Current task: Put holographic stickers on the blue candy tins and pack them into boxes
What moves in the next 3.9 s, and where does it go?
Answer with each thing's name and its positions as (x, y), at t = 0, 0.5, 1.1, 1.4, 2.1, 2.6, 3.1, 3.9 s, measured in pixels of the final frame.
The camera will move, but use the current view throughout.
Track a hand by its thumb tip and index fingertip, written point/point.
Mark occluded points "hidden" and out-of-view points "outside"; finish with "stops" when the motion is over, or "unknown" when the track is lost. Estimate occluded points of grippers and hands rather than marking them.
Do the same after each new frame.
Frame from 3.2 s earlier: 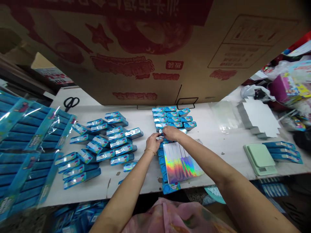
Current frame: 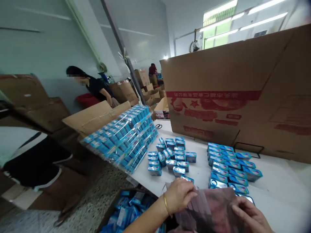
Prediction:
holographic sticker sheet: (209, 208) (205, 212) (267, 229) (259, 202) (283, 228) stops
holographic sticker strip: hidden hidden hidden outside (218, 179) (215, 171) (215, 171) (222, 173)
left hand: (196, 193)/(195, 195) (204, 188)/(206, 193) (262, 196)/(264, 199) (253, 178)/(255, 177) (214, 176)/(210, 173) (209, 168)/(205, 164) (210, 168)/(207, 165) (230, 199)/(225, 183)
right hand: (230, 203)/(231, 203) (218, 192)/(212, 179) (297, 217)/(283, 206) outside/(309, 214) (225, 179)/(224, 180) (221, 171)/(219, 173) (219, 172)/(219, 173) outside

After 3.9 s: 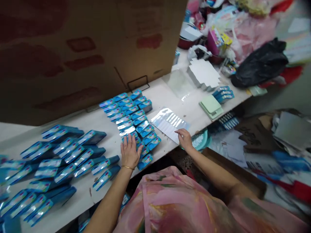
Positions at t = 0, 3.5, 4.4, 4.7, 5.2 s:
right hand: (180, 134)/(174, 132) (206, 152)/(206, 149) (176, 150)/(173, 141) (180, 139)/(177, 139) (166, 144)/(162, 146)

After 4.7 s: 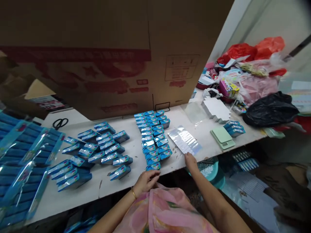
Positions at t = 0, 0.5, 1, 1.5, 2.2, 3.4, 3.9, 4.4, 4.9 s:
holographic sticker sheet: (185, 141) (177, 140) (171, 148) (172, 150) (165, 142) (172, 144) (172, 144) (175, 149) (173, 148)
holographic sticker strip: hidden hidden hidden hidden (167, 133) (144, 143) (145, 143) (148, 136) (148, 136)
left hand: (159, 176)/(161, 173) (176, 141)/(174, 137) (168, 137)/(168, 133) (167, 139)/(169, 136) (156, 133)/(156, 131) (139, 145)/(139, 141) (141, 145)/(143, 144) (174, 133)/(171, 133) (170, 131)/(169, 131)
right hand: (188, 158)/(185, 157) (176, 153)/(172, 154) (170, 128)/(169, 130) (174, 133)/(167, 133) (171, 130)/(170, 131) (148, 142)/(147, 139) (148, 146)/(146, 145) (179, 127)/(174, 127) (177, 128)/(171, 126)

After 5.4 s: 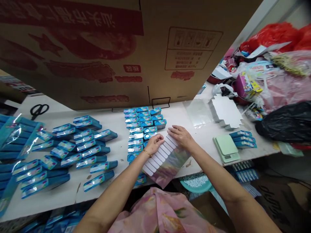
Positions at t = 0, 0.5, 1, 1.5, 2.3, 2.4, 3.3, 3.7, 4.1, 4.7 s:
holographic sticker sheet: (166, 161) (160, 147) (159, 135) (159, 135) (159, 135) (160, 133) (158, 140) (158, 138) stops
holographic sticker strip: hidden (169, 132) (138, 161) (130, 159) (135, 143) hidden hidden hidden hidden hidden
holographic sticker strip: hidden hidden hidden hidden hidden hidden hidden (163, 128) (137, 157) (129, 166)
left hand: (165, 141)/(164, 141) (155, 130)/(153, 131) (133, 165)/(134, 159) (125, 159)/(123, 156) (135, 144)/(138, 140) (147, 131)/(147, 128) (158, 120)/(159, 119) (150, 120)/(150, 117) (136, 158)/(136, 149) (125, 167)/(123, 162)
right hand: (173, 137)/(167, 132) (173, 136)/(170, 135) (142, 161)/(143, 161) (135, 157)/(134, 156) (149, 154)/(145, 150) (156, 145)/(151, 142) (166, 118)/(160, 116) (168, 128)/(166, 128) (142, 157)/(144, 160) (136, 164)/(136, 166)

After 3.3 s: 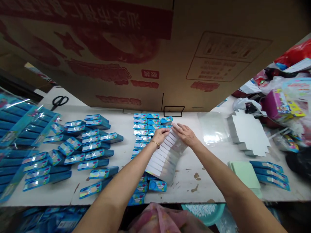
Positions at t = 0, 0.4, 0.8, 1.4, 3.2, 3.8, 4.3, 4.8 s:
holographic sticker sheet: (165, 155) (165, 153) (166, 150) (166, 150) hidden (136, 172) outside outside
holographic sticker strip: hidden (175, 147) (140, 180) (129, 182) hidden hidden hidden hidden
left hand: (169, 133)/(170, 131) (160, 132)/(161, 128) (138, 179)/(139, 165) (125, 182)/(124, 174) unknown
right hand: (178, 133)/(172, 129) (181, 149)/(178, 149) (145, 183)/(147, 185) (137, 181)/(136, 182) unknown

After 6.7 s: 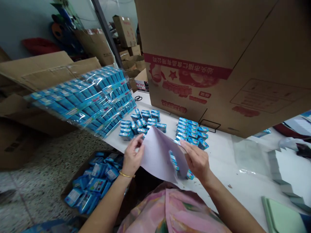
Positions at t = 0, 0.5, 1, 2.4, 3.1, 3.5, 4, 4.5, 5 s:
holographic sticker sheet: (164, 155) (180, 148) (187, 148) (206, 153) (214, 161) (206, 163) (210, 171) stops
holographic sticker strip: hidden hidden hidden hidden hidden (196, 157) (171, 166) (170, 163) (173, 164)
left hand: (145, 145)/(142, 135) (161, 150)/(156, 136) (160, 151)/(160, 141) (183, 137)/(181, 139) (197, 151)/(196, 153) (188, 149)/(187, 151) (168, 164)/(167, 160) (167, 160)/(166, 156) (165, 162)/(167, 160)
right hand: (184, 153)/(178, 145) (190, 154)/(193, 138) (205, 148)/(205, 138) (226, 144)/(225, 149) (197, 156)/(193, 152) (201, 161)/(198, 162) (177, 166)/(176, 169) (175, 164)/(174, 166) (180, 169)/(177, 165)

